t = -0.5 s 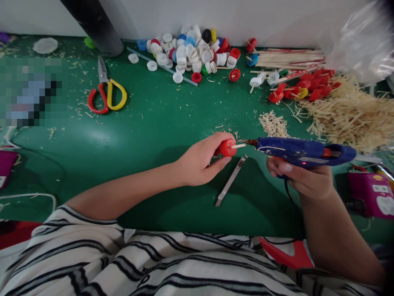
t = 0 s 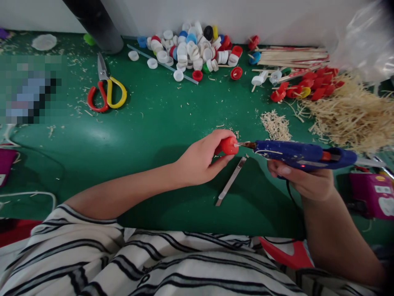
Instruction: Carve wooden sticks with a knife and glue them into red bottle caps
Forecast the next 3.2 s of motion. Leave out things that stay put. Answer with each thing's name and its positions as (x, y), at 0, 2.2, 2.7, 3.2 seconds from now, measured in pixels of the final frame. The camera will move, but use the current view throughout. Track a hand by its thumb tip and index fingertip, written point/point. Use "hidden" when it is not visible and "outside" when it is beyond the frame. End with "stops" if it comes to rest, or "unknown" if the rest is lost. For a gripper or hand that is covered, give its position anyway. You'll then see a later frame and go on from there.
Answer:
blue hot glue gun: (300, 155) (297, 159) (299, 158) (310, 157)
left hand: (229, 157)/(235, 140) (232, 157)/(228, 143) (235, 163)/(230, 143) (236, 168)/(234, 147)

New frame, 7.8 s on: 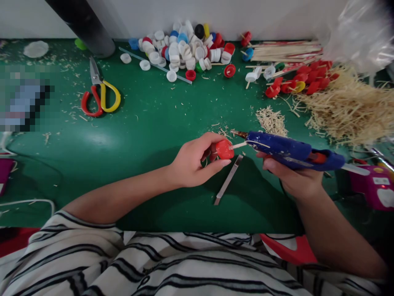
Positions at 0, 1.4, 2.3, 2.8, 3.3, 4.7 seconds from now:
red bottle cap with short stick: (224, 150) (217, 131) (214, 129) (202, 115) (180, 97) (275, 157)
blue hot glue gun: (291, 151) (279, 147) (283, 146) (303, 135) hidden (366, 121)
left hand: (232, 166)/(228, 146) (226, 147)/(219, 132) (223, 142)/(215, 131) (211, 126)/(206, 114) (191, 104)/(184, 99) (206, 127)/(201, 130)
right hand: (260, 162)/(263, 156) (253, 156)/(256, 155) (256, 155)/(256, 153) (272, 143)/(273, 144) unknown

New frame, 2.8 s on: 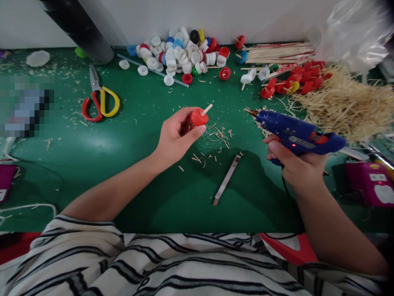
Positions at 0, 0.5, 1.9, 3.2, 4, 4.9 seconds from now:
red bottle cap with short stick: (199, 118) (176, 101) (270, 156) (273, 142) (264, 99) (257, 71)
blue hot glue gun: (297, 134) hidden (354, 119) outside outside outside
left hand: (207, 128)/(203, 117) (187, 107)/(181, 102) (203, 129)/(198, 132) (263, 134)/(272, 133) (251, 104)/(252, 101) (246, 74)/(244, 76)

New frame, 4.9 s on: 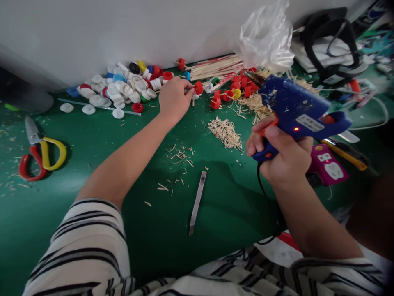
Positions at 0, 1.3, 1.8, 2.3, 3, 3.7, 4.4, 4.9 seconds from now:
red bottle cap with short stick: (199, 88) (201, 105) stops
blue hot glue gun: (294, 109) (302, 136) (271, 187) (265, 170) (256, 164) stops
slim metal utility knife: (198, 202) (198, 202) (198, 202) (198, 202) (198, 202) (200, 203) (192, 188) (200, 166)
left hand: (193, 92)/(192, 93) (145, 147)/(147, 146) (133, 195)/(136, 190) (133, 195)/(137, 191) (139, 200)/(146, 196) (135, 198)/(140, 194) (137, 196)/(142, 193) (125, 170)/(125, 180)
right hand: (264, 128)/(261, 131) (276, 150)/(287, 143) (278, 204)/(276, 189) (271, 181)/(273, 167) (224, 194)/(215, 184) (211, 178)/(210, 174) (201, 184)/(204, 184) (209, 169)/(201, 164)

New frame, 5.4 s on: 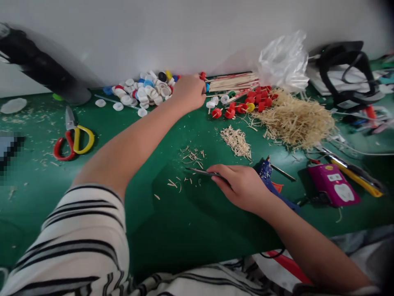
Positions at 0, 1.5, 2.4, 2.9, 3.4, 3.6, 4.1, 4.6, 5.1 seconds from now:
slim metal utility knife: (206, 173) (210, 168) (212, 164) (203, 169) (192, 160) (195, 161) (191, 151) (189, 149) (189, 162)
long wooden stick: hidden (145, 129) (158, 146) (173, 144) (173, 135) (168, 133) (172, 137) stops
left hand: (202, 98)/(204, 97) (149, 88)/(148, 97) (126, 72)/(129, 113) (182, 53)/(172, 109) (183, 69)/(183, 108) (173, 50)/(188, 100) (188, 72)/(187, 103) (188, 74)/(184, 104) (184, 78)/(179, 103)
right hand: (215, 177)/(209, 173) (218, 172)/(213, 170) (216, 171)/(219, 169) (206, 172)/(208, 176) (193, 165)/(199, 170) (195, 164)/(195, 164) (202, 157)/(190, 147) (205, 157)/(189, 146) (206, 168)/(189, 160)

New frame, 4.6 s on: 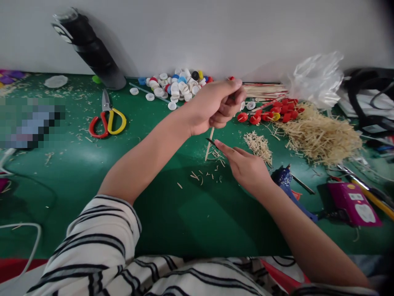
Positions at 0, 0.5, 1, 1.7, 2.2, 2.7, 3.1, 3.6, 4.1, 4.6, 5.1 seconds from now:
blue hot glue gun: (284, 180) (284, 180) (284, 180) (284, 180) (284, 180) (284, 180) (300, 204) (300, 184) stops
slim metal utility knife: (217, 146) (211, 158) (216, 144) (216, 144) (213, 158) (305, 168) (312, 213) (310, 196) (212, 137) stops
left hand: (243, 75)/(236, 101) (234, 79)/(232, 100) (242, 78)/(237, 102) (244, 75)/(235, 100) (233, 82)/(230, 98) (234, 80)/(230, 98) (235, 79)/(231, 99) (235, 79)/(231, 98) (234, 78)/(231, 98) (235, 76)/(226, 92) (232, 77)/(229, 97)
right hand: (230, 156)/(215, 143) (227, 167)/(210, 157) (232, 154)/(215, 142) (231, 155)/(216, 142) (227, 167)/(210, 156) (288, 176)/(292, 161) (291, 219)/(301, 212) (299, 200)/(297, 187) (237, 147)/(211, 135) (232, 148)/(214, 137) (231, 153)/(215, 141)

